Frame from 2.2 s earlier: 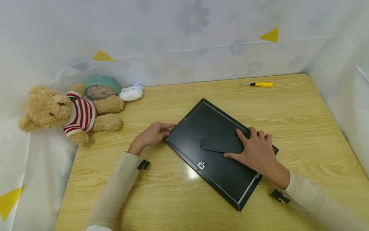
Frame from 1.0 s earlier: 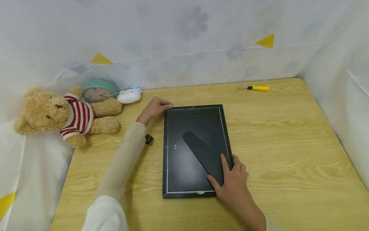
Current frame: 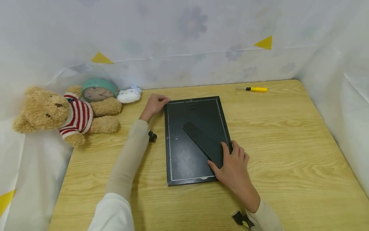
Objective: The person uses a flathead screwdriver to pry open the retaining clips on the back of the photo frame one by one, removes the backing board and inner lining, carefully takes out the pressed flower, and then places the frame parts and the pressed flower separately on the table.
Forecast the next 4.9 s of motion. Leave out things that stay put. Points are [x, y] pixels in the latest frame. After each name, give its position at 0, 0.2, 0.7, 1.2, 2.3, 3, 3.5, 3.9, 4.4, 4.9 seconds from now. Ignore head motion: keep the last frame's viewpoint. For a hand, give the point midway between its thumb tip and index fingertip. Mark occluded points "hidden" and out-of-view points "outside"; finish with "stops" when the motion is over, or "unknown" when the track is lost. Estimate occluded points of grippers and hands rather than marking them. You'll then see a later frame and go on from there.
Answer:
black backing board with stand: [198, 139] [198, 140] [197, 139] [195, 137] [204, 137] [259, 138] [266, 130] [267, 131] [267, 131] [266, 124]
left hand: [171, 99] [169, 100] [169, 110] [169, 114] [170, 114] [171, 118] [170, 118] unknown
right hand: [217, 153] [216, 151] [217, 151] [218, 150] [234, 149] [293, 154] [299, 144] [302, 146] [263, 142] [264, 134]

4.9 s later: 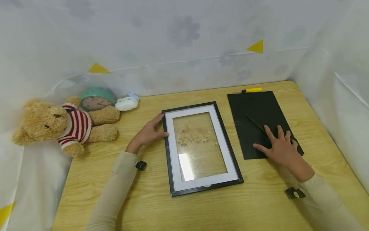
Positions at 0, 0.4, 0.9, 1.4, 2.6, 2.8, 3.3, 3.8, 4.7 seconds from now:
black backing board with stand: [263, 124] [261, 121] [260, 118] stops
dried flower sprig: [208, 135] [208, 135] [208, 135] [208, 135] [206, 138] [206, 139] [209, 141] [213, 142] [287, 180]
left hand: [168, 123] [168, 123] [168, 123] [167, 133] [171, 151] unknown
right hand: [262, 134] [261, 131] [261, 128] [262, 121] [203, 133] [204, 133] [207, 132] [212, 133] [289, 170]

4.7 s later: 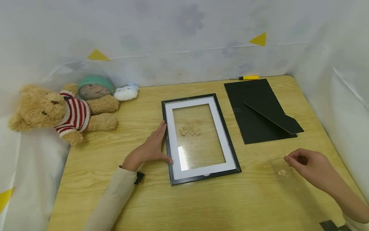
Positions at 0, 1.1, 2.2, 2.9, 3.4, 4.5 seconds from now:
dried flower sprig: [285, 169] [307, 180] [294, 167] stops
dried flower sprig: [183, 129] [183, 129] [183, 129] [183, 129] [183, 129] [191, 131]
right hand: [287, 160] [307, 169] [290, 159] [272, 138] [214, 119] [207, 118]

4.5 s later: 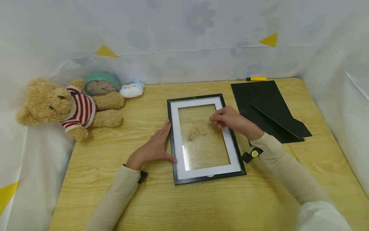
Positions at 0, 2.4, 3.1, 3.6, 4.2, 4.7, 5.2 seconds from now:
dried flower sprig: [196, 131] [294, 168] stops
dried flower sprig: [202, 130] [202, 130] [202, 130] [200, 130] [199, 129] [205, 131] [239, 138]

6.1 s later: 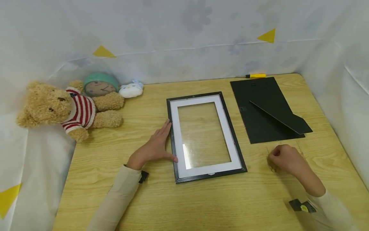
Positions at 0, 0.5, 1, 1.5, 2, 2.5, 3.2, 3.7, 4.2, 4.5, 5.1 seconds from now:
white mat border: [204, 135] [204, 135] [204, 135] [204, 135] [204, 136] [204, 135] [202, 134] [186, 137] [146, 143] [134, 153] [123, 172]
dried flower sprig: [274, 164] [277, 167] hidden hidden hidden hidden hidden hidden [288, 163] stops
right hand: [274, 158] [270, 154] [234, 138] [232, 137] [232, 137] [232, 137] [235, 136] stops

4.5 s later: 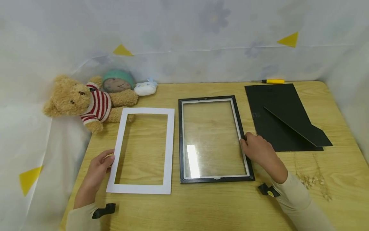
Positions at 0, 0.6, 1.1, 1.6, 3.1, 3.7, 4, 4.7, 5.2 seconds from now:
black picture frame with glass: [213, 138] [213, 138] [213, 138] [213, 138] [212, 139] [210, 137] [211, 140] [211, 144] [211, 146]
white mat border: [143, 150] [132, 166] [121, 168] stops
left hand: [117, 153] [105, 168] [93, 170] [91, 171] [156, 143] [181, 134] [181, 134] [178, 133] [184, 141]

